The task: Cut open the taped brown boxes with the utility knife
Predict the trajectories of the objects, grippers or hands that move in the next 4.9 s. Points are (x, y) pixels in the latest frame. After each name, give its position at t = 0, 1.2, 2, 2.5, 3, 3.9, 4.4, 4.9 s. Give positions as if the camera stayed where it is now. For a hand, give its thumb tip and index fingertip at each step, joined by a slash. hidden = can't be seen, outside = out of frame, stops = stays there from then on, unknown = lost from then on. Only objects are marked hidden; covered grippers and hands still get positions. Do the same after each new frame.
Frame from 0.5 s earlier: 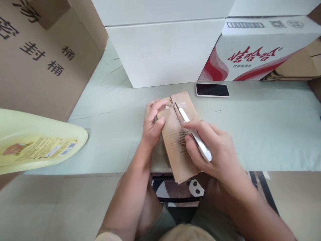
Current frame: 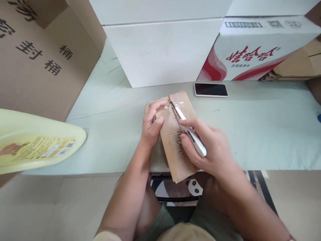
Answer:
small brown cardboard box: (178, 137) (182, 136) (166, 129) (172, 112) (175, 100) (172, 97) (172, 107) (167, 124)
white utility knife: (189, 131) (227, 110) (191, 118) hidden hidden (192, 116) stops
left hand: (163, 117)/(167, 105) (160, 116)/(163, 104) (141, 108)/(142, 100) (137, 105)/(142, 98) (147, 112)/(152, 103) (149, 110)/(140, 104) (141, 116)/(141, 121) unknown
right hand: (185, 135)/(180, 128) (216, 121)/(217, 114) (193, 119)/(187, 123) (200, 126)/(191, 111) (184, 126)/(189, 119) (196, 119)/(199, 118) (209, 110)/(207, 104) (209, 113)/(208, 108)

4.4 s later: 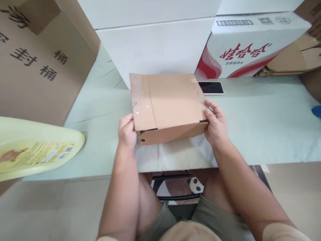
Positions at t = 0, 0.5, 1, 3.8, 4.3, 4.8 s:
small brown cardboard box: (169, 107) (166, 124) (164, 125) (297, 54) (296, 51) (294, 52)
right hand: (205, 109)/(203, 103) (205, 112)/(204, 107) (206, 108)/(207, 108) (272, 74)/(274, 71) (258, 83)/(264, 74) (235, 92)/(234, 81)

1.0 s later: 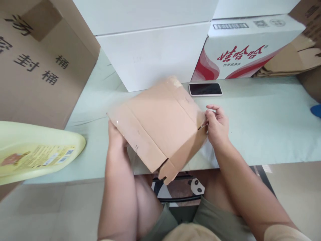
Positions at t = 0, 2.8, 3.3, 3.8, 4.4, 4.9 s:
small brown cardboard box: (161, 127) (294, 54) (292, 52) (290, 54) stops
left hand: (126, 112)/(128, 116) (154, 107)/(156, 111) (154, 108)/(156, 111) (141, 107)/(145, 111) (133, 116)/(128, 109) (159, 116)/(157, 115)
right hand: (204, 109)/(206, 109) (270, 74)/(272, 71) (256, 83)/(261, 75) (233, 92)/(232, 82) (184, 124)/(182, 117) (182, 122)/(182, 123)

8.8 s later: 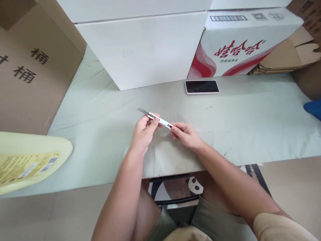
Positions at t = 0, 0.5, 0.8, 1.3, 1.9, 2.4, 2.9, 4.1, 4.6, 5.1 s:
left hand: (162, 116)/(159, 118) (161, 116)/(158, 117) (164, 118)/(161, 118) (164, 118)/(161, 118) (156, 112)/(152, 117) (157, 112)/(152, 121) (160, 114)/(156, 122) (166, 117)/(159, 122) (167, 118)/(161, 122) (160, 112)/(154, 118)
right hand: (168, 129)/(166, 132) (171, 130)/(165, 130) (171, 131)/(169, 134) (172, 131)/(169, 135) (171, 135)/(166, 126) (166, 138)/(167, 131) (168, 142)/(171, 137) (166, 135)/(171, 140) (166, 133)/(171, 142) (166, 136)/(168, 140)

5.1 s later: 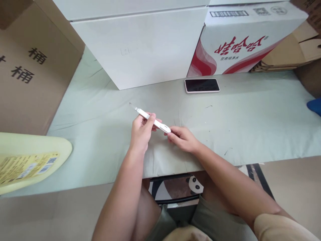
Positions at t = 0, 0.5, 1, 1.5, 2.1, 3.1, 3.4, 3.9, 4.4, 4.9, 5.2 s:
white utility knife: (151, 120) (151, 117) (150, 117) (151, 117) (152, 118) (149, 115) (149, 116) (146, 113) (148, 111) (146, 113) (146, 112)
left hand: (158, 111)/(153, 117) (162, 112)/(155, 118) (162, 117)/(157, 119) (162, 120)/(158, 119) (162, 117)/(159, 120) (150, 110)/(149, 111) (149, 109)/(147, 110) (148, 109)/(143, 109) (151, 111)/(145, 112) (147, 109)/(142, 107) (147, 110)/(140, 105)
right hand: (165, 135)/(168, 139) (166, 131)/(171, 139) (164, 133)/(169, 138) (165, 132)/(169, 139) (167, 131)/(169, 140) (170, 124)/(168, 132) stops

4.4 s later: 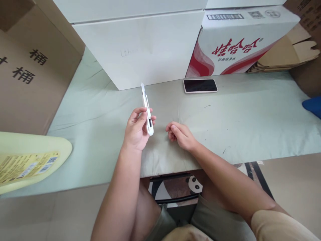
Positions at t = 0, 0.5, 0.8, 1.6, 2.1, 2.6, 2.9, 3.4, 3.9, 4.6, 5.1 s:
left hand: (151, 111)/(145, 111) (147, 109)/(141, 107) (147, 109)/(139, 105) (149, 112)/(140, 110) (149, 111)/(140, 106) (151, 113)/(141, 108) (152, 112)/(142, 108) (154, 111)/(145, 109) stops

